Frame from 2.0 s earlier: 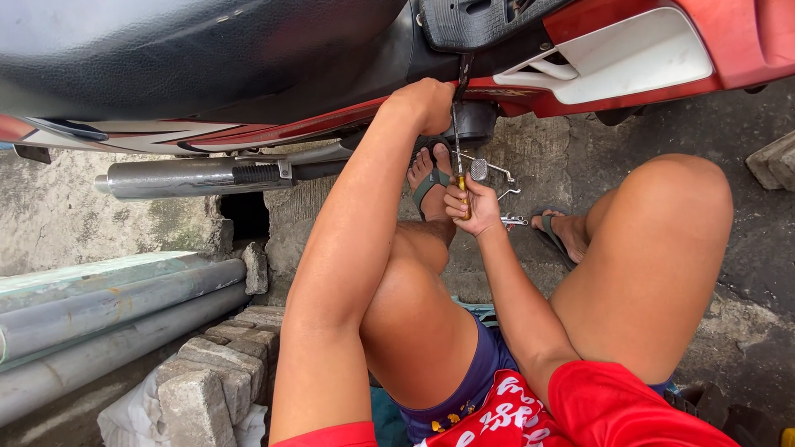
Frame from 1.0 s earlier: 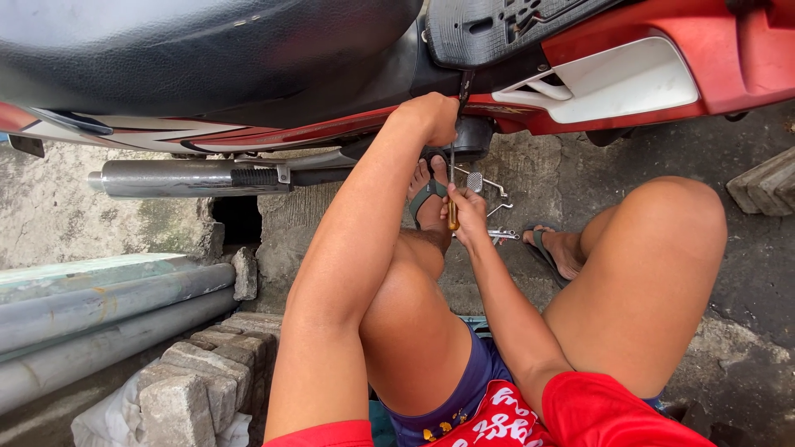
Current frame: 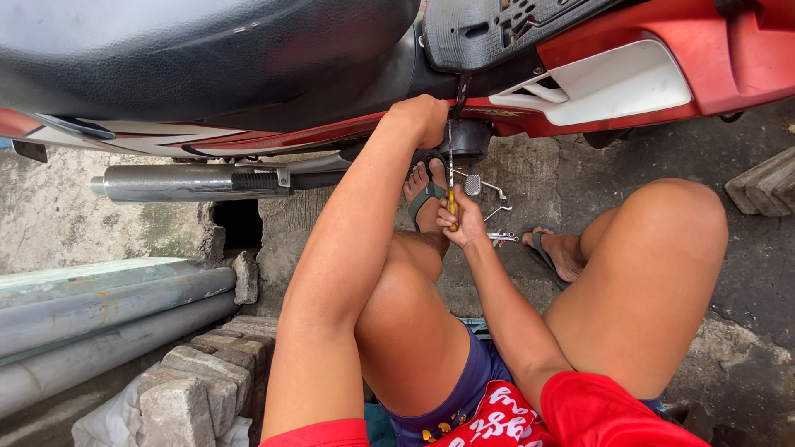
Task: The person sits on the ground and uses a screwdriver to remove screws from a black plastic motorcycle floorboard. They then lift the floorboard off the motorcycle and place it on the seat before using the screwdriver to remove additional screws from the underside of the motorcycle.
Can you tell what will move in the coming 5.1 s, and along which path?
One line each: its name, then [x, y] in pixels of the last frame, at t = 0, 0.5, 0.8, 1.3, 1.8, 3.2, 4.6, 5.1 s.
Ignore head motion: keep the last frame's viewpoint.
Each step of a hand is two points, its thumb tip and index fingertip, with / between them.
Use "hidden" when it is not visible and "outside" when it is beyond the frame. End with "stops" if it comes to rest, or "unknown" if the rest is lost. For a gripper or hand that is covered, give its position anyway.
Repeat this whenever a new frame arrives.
screwdriver with amber handle: [451, 176] [452, 177] [452, 176] [454, 174] [453, 176] [451, 179] [453, 176] [536, 139]
left hand: [433, 134]/[438, 116] [432, 132]/[438, 113] [432, 126]/[440, 106] [422, 125]/[437, 117] [427, 127]/[443, 121] [424, 127]/[438, 125] [423, 123]/[434, 121] [420, 149]/[412, 136]
right hand: [455, 186]/[446, 194] [459, 185]/[446, 194] [450, 187]/[452, 195] [456, 186]/[447, 190] [459, 186]/[438, 188] [452, 185]/[446, 195] [453, 187]/[445, 182] [517, 177]/[525, 188]

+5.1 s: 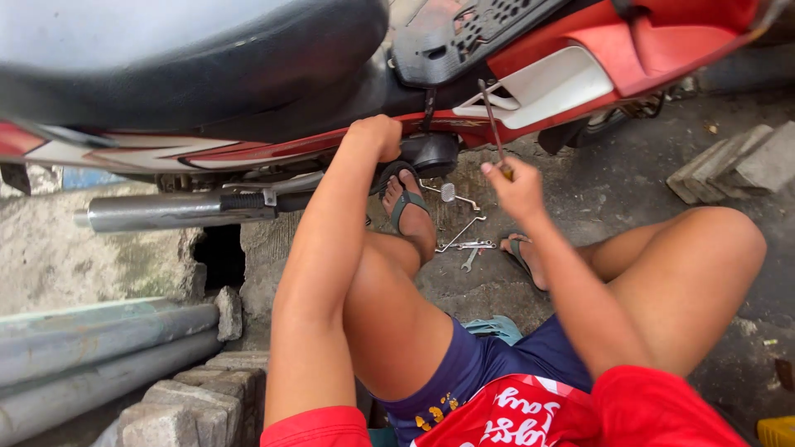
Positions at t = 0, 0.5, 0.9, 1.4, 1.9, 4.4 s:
screwdriver with amber handle: [496, 133] [580, 137] [743, 108] [788, 94] outside [752, 119]
left hand: [397, 150]/[389, 142] [521, 28]/[534, 1] [593, 8]/outside [609, 15]/outside outside [544, 25]/outside
right hand: [485, 167]/[493, 177] [590, 163]/[593, 170] [693, 141]/[686, 153] [718, 128]/[710, 144] [721, 134]/[710, 150] [695, 125]/[684, 147]

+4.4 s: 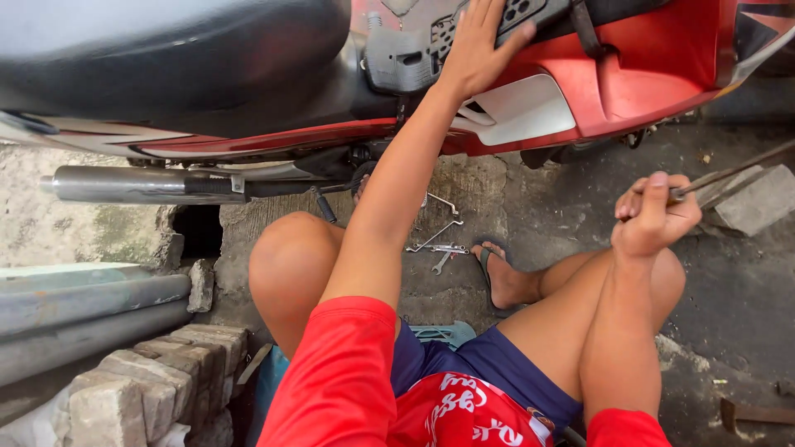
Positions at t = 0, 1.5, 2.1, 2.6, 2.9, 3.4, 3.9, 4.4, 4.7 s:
screwdriver with amber handle: [714, 178] [372, 275] [289, 202] [341, 179] [348, 172] [342, 165] [349, 167] stops
left hand: [528, 41]/outside [356, 225]/[371, 241] [386, 185]/[370, 188] [371, 177]/[360, 177] [372, 173]/[361, 172] [358, 174]/[347, 175] [364, 177]/[357, 176] stops
right hand: [658, 174]/[645, 194] [439, 298]/[438, 276] [453, 274]/[461, 267] [450, 266]/[455, 262] [447, 268]/[452, 264] [453, 268]/[457, 265] stops

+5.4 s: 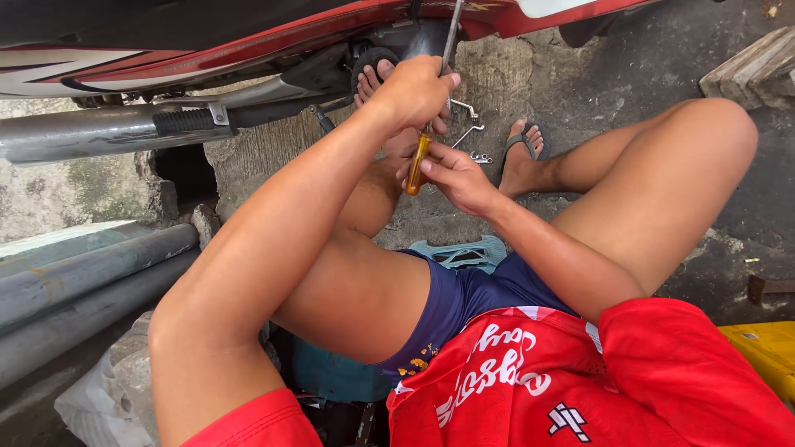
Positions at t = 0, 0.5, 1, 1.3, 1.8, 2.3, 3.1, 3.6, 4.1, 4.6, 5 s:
screwdriver with amber handle: [435, 102] [437, 113] [473, 115] [437, 21] [449, 37] [460, 51] [449, 56] [442, 59] stops
left hand: [455, 75]/[443, 91] [426, 79]/[411, 68] [401, 109]/[385, 97] [380, 101]/[390, 89] [360, 91]/[371, 85] [364, 94]/[391, 88] [414, 110]/[407, 84] [410, 95]/[418, 70] [400, 105]/[410, 69] [420, 109]/[413, 71] [418, 106]/[412, 71]
right hand: [423, 165]/[406, 155] [432, 163]/[422, 154] [454, 152]/[452, 146] [419, 17]/[426, 14] outside/[442, 9] [450, 48]/[459, 64] [466, 186]/[472, 189] [452, 169]/[457, 168] [440, 150]/[432, 128] [439, 144]/[436, 129] [440, 144]/[442, 142]

